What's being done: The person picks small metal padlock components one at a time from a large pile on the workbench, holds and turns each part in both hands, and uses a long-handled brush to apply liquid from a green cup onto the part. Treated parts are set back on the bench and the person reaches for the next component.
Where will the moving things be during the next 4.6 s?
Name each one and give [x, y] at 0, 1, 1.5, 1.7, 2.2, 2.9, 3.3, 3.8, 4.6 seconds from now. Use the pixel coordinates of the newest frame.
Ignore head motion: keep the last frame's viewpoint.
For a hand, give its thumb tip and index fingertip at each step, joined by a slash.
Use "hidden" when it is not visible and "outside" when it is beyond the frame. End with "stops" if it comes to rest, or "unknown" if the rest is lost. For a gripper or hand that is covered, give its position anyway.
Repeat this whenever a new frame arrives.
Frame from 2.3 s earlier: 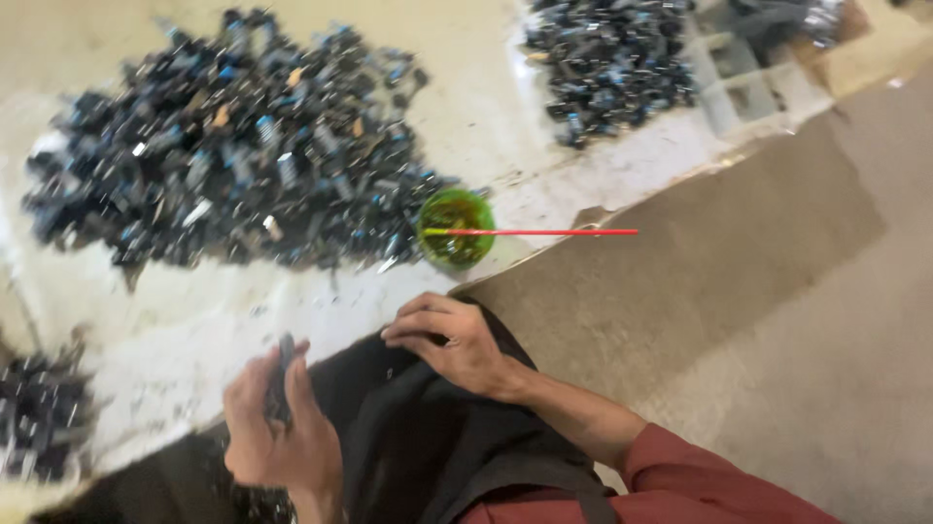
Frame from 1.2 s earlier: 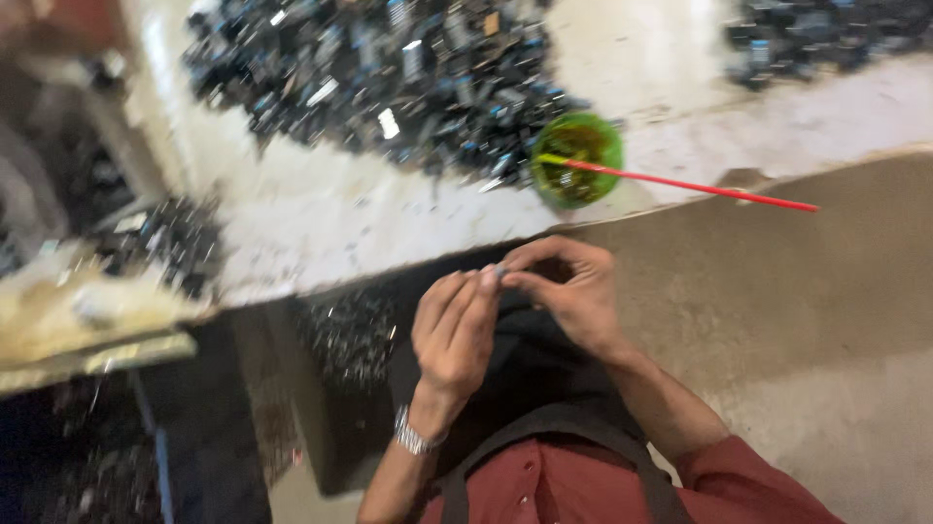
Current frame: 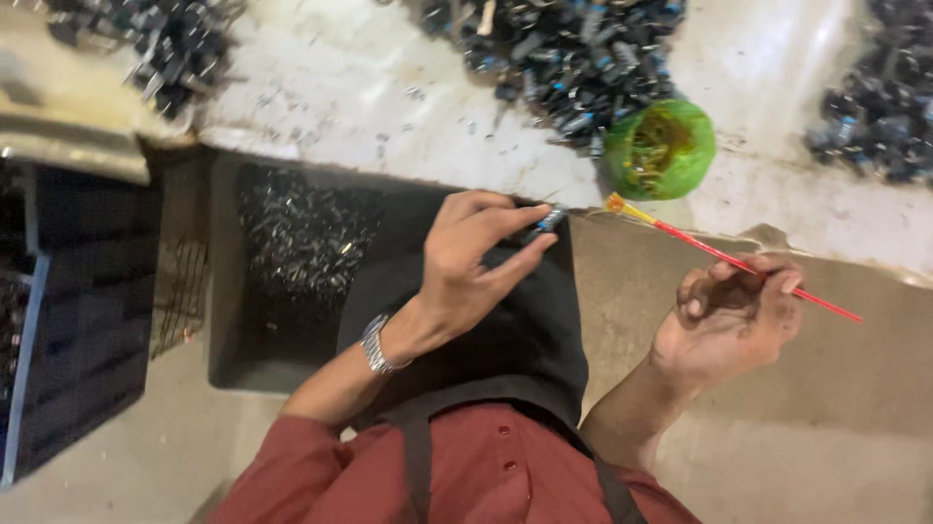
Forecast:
red long-handled brush: [733, 261] [739, 223] [739, 223] [739, 223] [739, 223] [739, 223] [739, 223] [739, 223] [679, 263]
lock cylinder with black key: hidden hidden [451, 103] [454, 139] [540, 220] [553, 235] [553, 236] [557, 244] [534, 233]
left hand: [544, 238]/[538, 207] [471, 132]/[474, 98] [451, 122]/[435, 105] [451, 163]/[427, 119] [535, 239]/[528, 207] [539, 258]/[538, 235] [534, 259]/[536, 234] [535, 261]/[541, 240] [530, 249]/[525, 221]
right hand: [805, 281]/[757, 275] [675, 224]/[676, 220] [495, 211]/[527, 143] [508, 216]/[519, 164] [566, 222]/[571, 220] [568, 234]/[580, 231] [564, 238]/[579, 235] [565, 250]/[588, 245] [757, 290]/[722, 280]

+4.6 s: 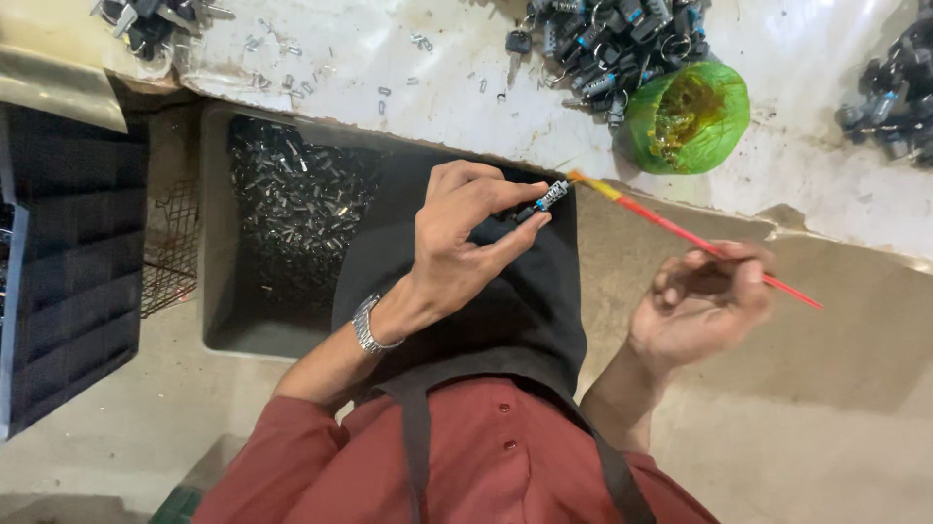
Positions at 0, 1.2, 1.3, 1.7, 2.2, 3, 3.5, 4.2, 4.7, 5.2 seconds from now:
red long-handled brush: [695, 240] hidden hidden [788, 205] [788, 205] [788, 205] [788, 205] [788, 205] [788, 205] [850, 235]
lock cylinder with black key: hidden hidden hidden hidden hidden outside [427, 98] [539, 191] [566, 204] [569, 200]
left hand: [539, 218]/[535, 188] [174, 155]/[259, 64] [247, 165]/[333, 108] [432, 228]/[415, 188] [384, 172]/[378, 168] outside [426, 92]/[432, 79] [540, 211]/[540, 166] [548, 228]/[555, 196] [555, 218]/[566, 180]

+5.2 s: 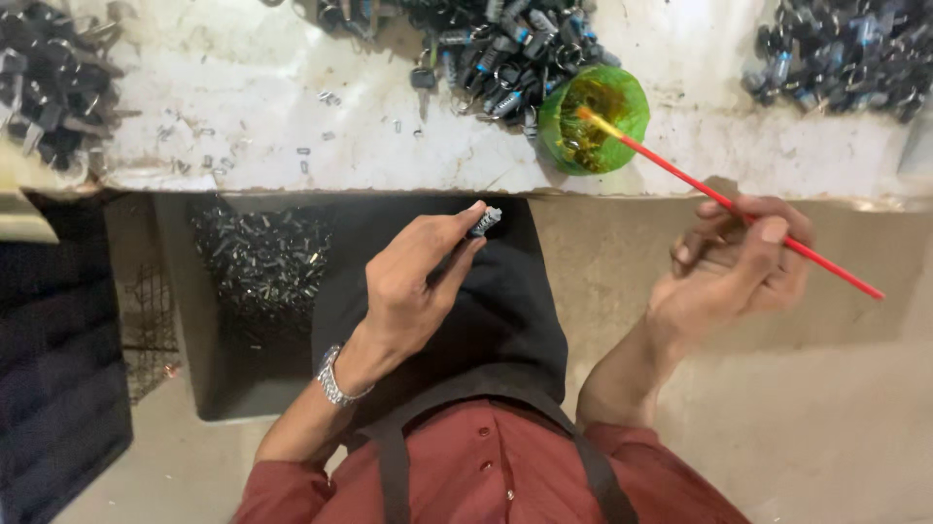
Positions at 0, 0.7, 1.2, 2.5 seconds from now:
red long-handled brush: [732, 205] [642, 220] [694, 211] [684, 177]
lock cylinder with black key: [483, 223] [486, 214] [456, 217] hidden
left hand: [476, 241]/[473, 207] [488, 232]/[474, 196] [458, 236]/[442, 205] [371, 134]/[357, 114]
right hand: [771, 222]/[738, 209] [722, 233]/[686, 226] [770, 245]/[731, 224] [429, 198]/[431, 131]

